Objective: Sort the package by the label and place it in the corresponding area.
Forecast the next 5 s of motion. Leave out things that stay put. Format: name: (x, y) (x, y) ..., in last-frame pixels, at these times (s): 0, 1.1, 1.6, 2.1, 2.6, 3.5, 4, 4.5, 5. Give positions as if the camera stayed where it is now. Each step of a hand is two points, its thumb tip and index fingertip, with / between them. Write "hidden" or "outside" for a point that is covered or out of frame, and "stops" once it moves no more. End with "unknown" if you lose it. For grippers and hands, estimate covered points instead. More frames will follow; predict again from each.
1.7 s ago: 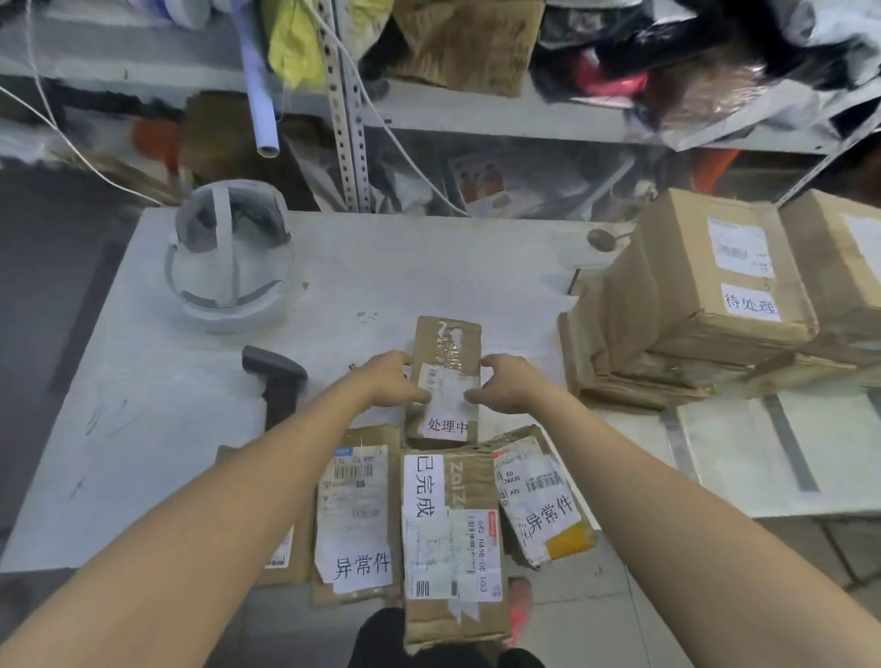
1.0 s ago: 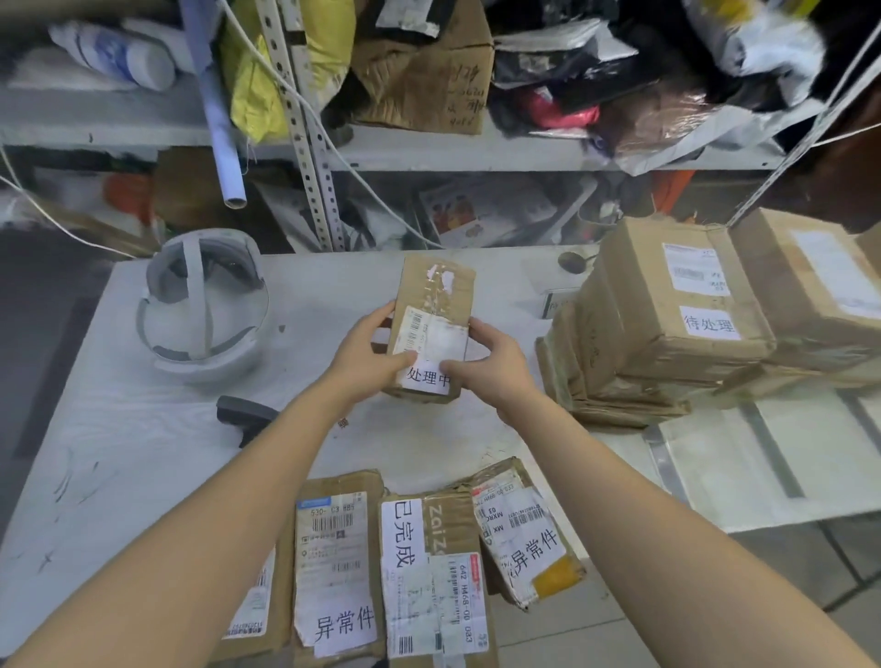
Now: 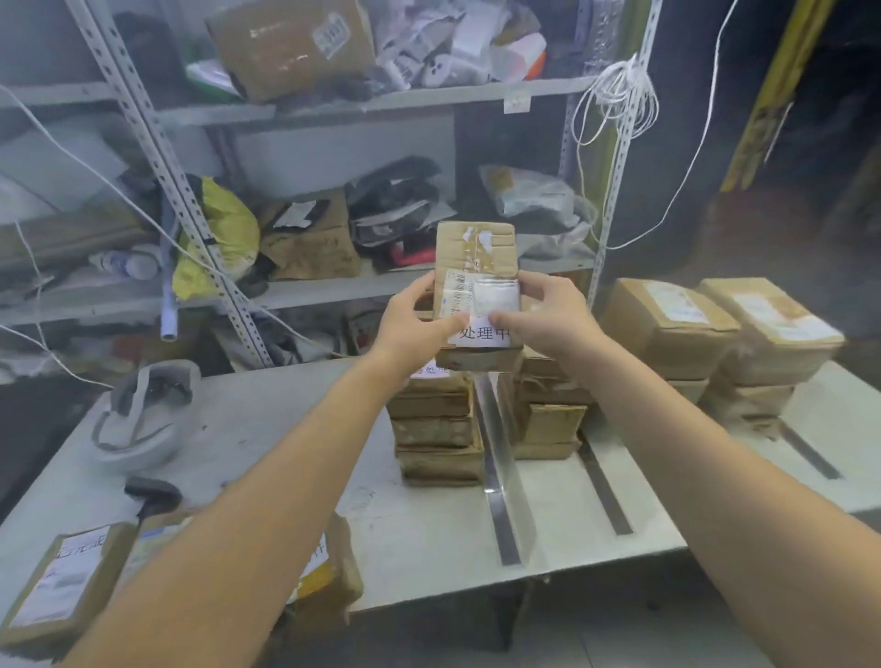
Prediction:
brown box with torn patches labeled 处理中: (478, 293) (553, 306) stops
clear-taped box labeled 已完成: (212, 577) (212, 577) (212, 577) (212, 577) (212, 577) (212, 577) (215, 575) (212, 564) (208, 531)
small yellow-taped box labeled 异常件: (319, 565) (319, 565) (319, 565) (319, 565) (319, 565) (319, 565) (307, 547) (305, 545) (307, 522)
left hand: (465, 315)/(453, 271) (553, 302)/(520, 286) (516, 336)/(498, 314) (375, 443)/(342, 393) (212, 545)/(182, 483) (201, 578)/(159, 549) (227, 649)/(153, 598) (214, 641)/(161, 590) (207, 604)/(164, 562)
right hand: (491, 315)/(491, 278) (580, 302)/(587, 284) (569, 314)/(559, 289) (480, 395)/(467, 361) (345, 502)/(342, 447) (265, 537)/(287, 489) (257, 610)/(317, 531) (266, 604)/(310, 555) (267, 570)/(317, 525)

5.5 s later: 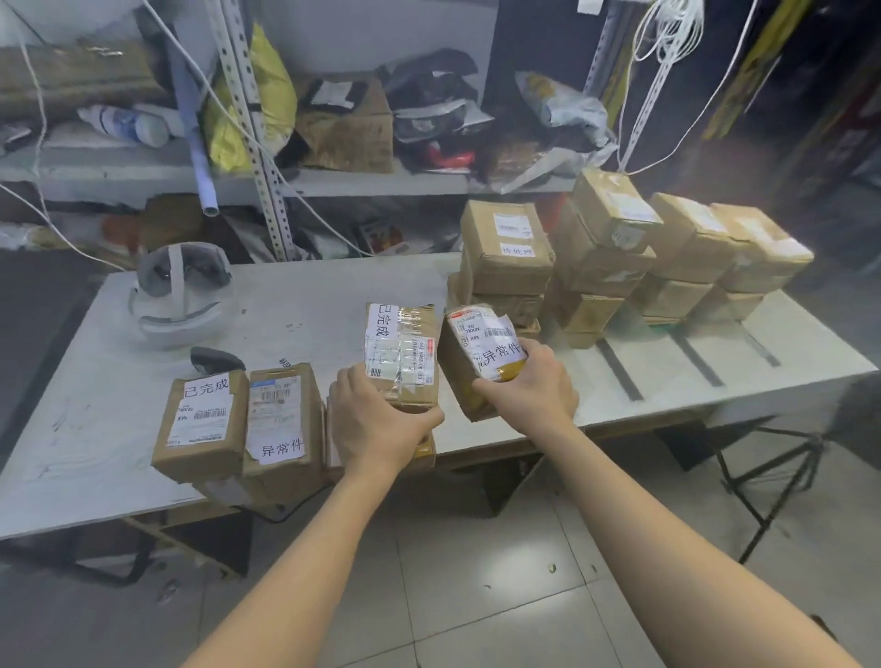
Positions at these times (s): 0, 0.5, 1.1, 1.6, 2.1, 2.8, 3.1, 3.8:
clear-taped box labeled 已完成: (402, 353) (537, 341) (729, 323) (763, 305) (739, 329) (697, 340) (697, 338) (697, 351)
small yellow-taped box labeled 异常件: (482, 351) (610, 346) (782, 340) (852, 319) (817, 323) (762, 342) stops
left hand: (438, 404)/(373, 370) (589, 404)/(521, 359) (794, 377)/(725, 330) (821, 339)/(755, 309) (795, 355)/(743, 334) (749, 363)/(702, 345) (756, 359)/(697, 339) (695, 331)/(661, 296)
right hand: (474, 377)/(511, 341) (623, 372)/(653, 333) (807, 362)/(830, 333) (868, 329)/outside (837, 330)/(845, 320) (776, 354)/(787, 339) (774, 354)/(787, 335) (753, 309)/(743, 284)

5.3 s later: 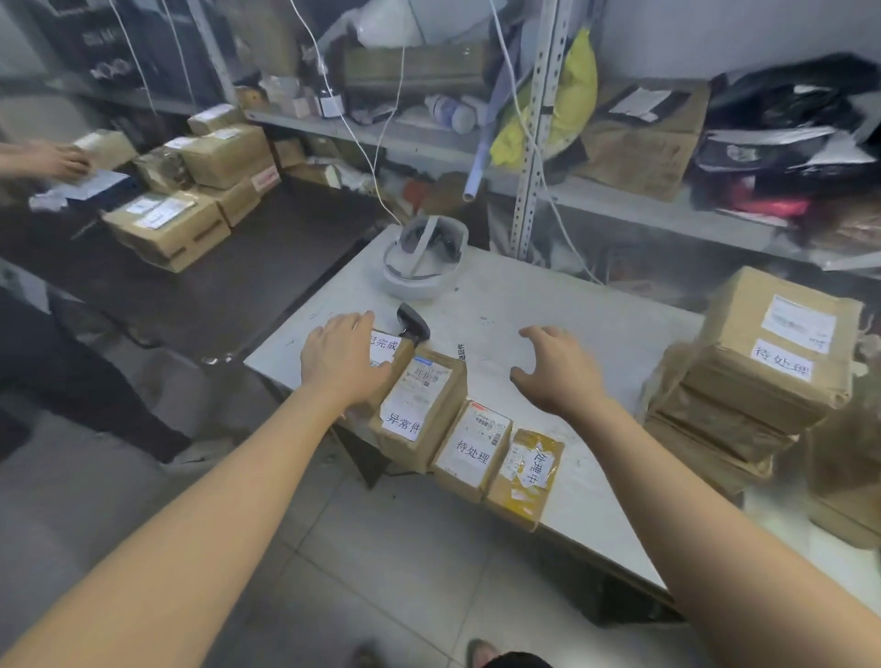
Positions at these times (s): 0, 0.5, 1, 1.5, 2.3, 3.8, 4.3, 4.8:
small brown box labeled 已完成: (385, 358) (368, 360) (367, 350) (375, 309) (587, 380) (692, 508) (691, 518) (691, 518)
long brown box labeled 异常件: (420, 402) (422, 403) (423, 393) (440, 377) (734, 492) outside outside outside
left hand: (392, 353)/(368, 313) (380, 391)/(341, 357) (373, 381)/(338, 347) (379, 340)/(345, 300) (612, 448)/(541, 373) (762, 568)/(676, 512) (731, 545)/(677, 492) (601, 480)/(578, 429)
right hand: (516, 365)/(524, 328) (409, 391)/(450, 364) (352, 403)/(437, 401) (378, 391)/(432, 403) (686, 537)/(768, 543) outside outside (811, 544)/(837, 475)

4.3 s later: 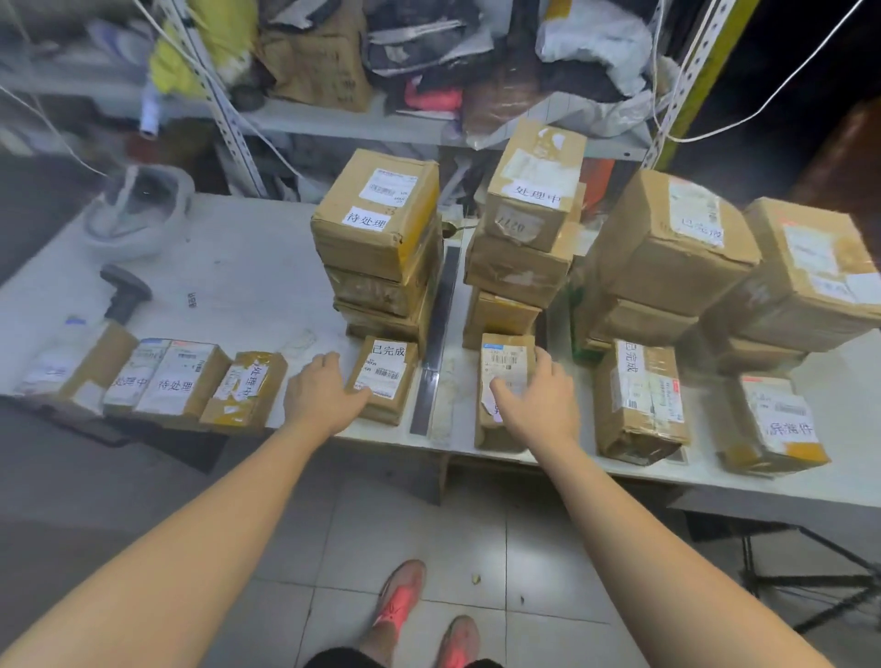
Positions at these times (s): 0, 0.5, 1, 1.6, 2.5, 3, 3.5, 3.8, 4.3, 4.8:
small box with red-cornered label 待处理: (183, 381) (183, 381) (183, 381) (183, 381) (190, 369) (198, 358) (204, 362) (203, 374) stops
small yellow-taped box labeled 处理中: (245, 390) (245, 390) (245, 390) (245, 390) (241, 379) (246, 371) (255, 383) (261, 400) stops
left hand: (368, 382)/(335, 357) (193, 357)/(173, 320) (46, 367)/(29, 331) (135, 389)/(114, 370) (190, 393)/(153, 382) (189, 387)/(159, 366) (204, 378)/(161, 352) (277, 356)/(263, 328) (383, 380)/(367, 343) (403, 396)/(365, 356)
right hand: (496, 376)/(536, 350) (355, 352)/(373, 295) (199, 368)/(219, 310) (199, 386)/(227, 339) (188, 398)/(249, 375) (190, 396)/(260, 367) (215, 407)/(276, 373) (322, 377)/(343, 348) (477, 388)/(500, 357) (466, 400)/(519, 374)

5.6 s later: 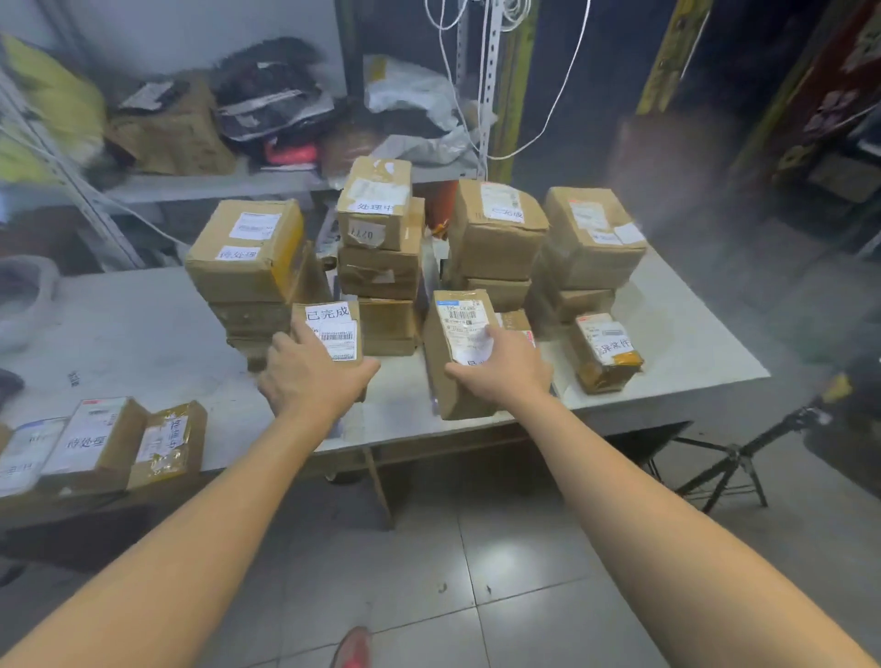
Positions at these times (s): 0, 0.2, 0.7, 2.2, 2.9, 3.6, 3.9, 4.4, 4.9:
small brown box labeled 已完成: (330, 337) (431, 317) (515, 317) (504, 328) stops
long brown box labeled 异常件: (464, 344) (538, 335) (640, 329) (629, 318) stops
small box with red-cornered label 待处理: (94, 441) (94, 441) (94, 441) (94, 441) (94, 441) (99, 428) (103, 430) (100, 395) (181, 356)
small yellow-taped box labeled 处理中: (168, 445) (168, 445) (168, 445) (168, 445) (168, 445) (149, 440) (150, 435) (154, 406) (228, 358)
left hand: (373, 355)/(297, 325) (479, 342)/(406, 299) (561, 325)/(501, 302) (394, 354)/(345, 328) (53, 424)/(4, 392) (98, 448)/(51, 428) (94, 454)/(52, 437) (87, 419)/(52, 408) (180, 390)/(137, 363)
right hand: (445, 362)/(482, 334) (532, 351)/(565, 321) (636, 333)/(665, 315) (513, 328)/(513, 307) (209, 365)/(218, 333) (115, 440)/(152, 400) (88, 464)/(162, 422) (102, 445)/(177, 399) (196, 394)/(254, 347)

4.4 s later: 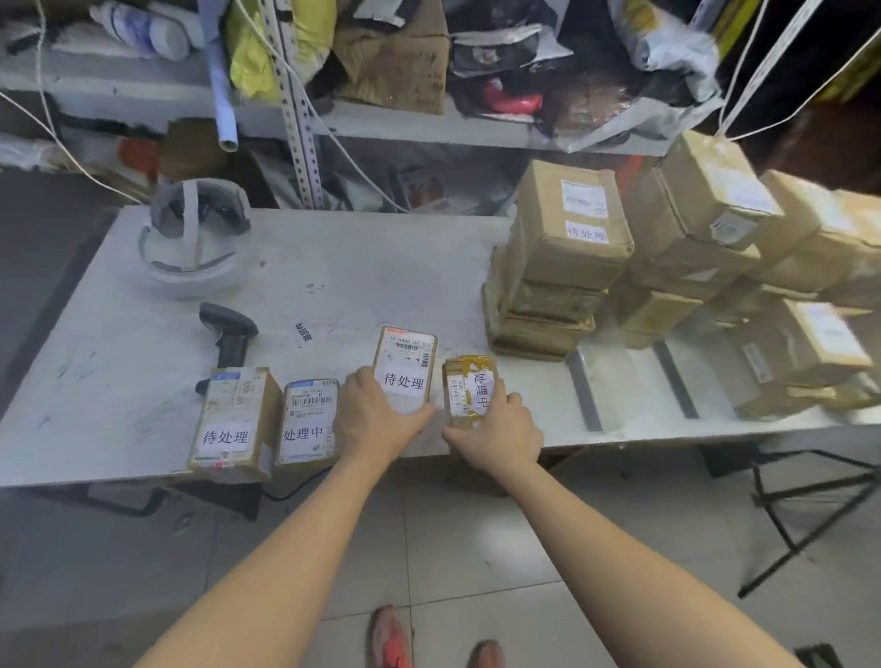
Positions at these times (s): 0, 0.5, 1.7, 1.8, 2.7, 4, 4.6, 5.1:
small box with red-cornered label 待处理: (405, 368) (525, 343) (552, 377) stops
small yellow-taped box labeled 处理中: (469, 388) (600, 355) (652, 386) stops
box with blue-cornered label 待处理: (235, 420) (235, 420) (235, 420) (235, 420) (235, 420) (242, 414) (252, 412) (270, 392)
flat box with blue-cornered label 处理中: (308, 421) (308, 421) (308, 421) (308, 421) (308, 421) (308, 423) (324, 412) (339, 416)
left hand: (432, 400)/(375, 379) (564, 387)/(502, 349) (596, 399)/(543, 385) (595, 398)/(541, 380) (566, 384)/(542, 325) (260, 438)/(169, 394) (242, 448)/(191, 432) (253, 429)/(209, 405)
right hand: (443, 429)/(494, 384) (594, 397)/(628, 347) (652, 407)/(672, 382) (650, 407)/(673, 380) (662, 370)/(654, 323) (309, 411)/(320, 362) (262, 445)/(331, 407) (289, 450)/(336, 430)

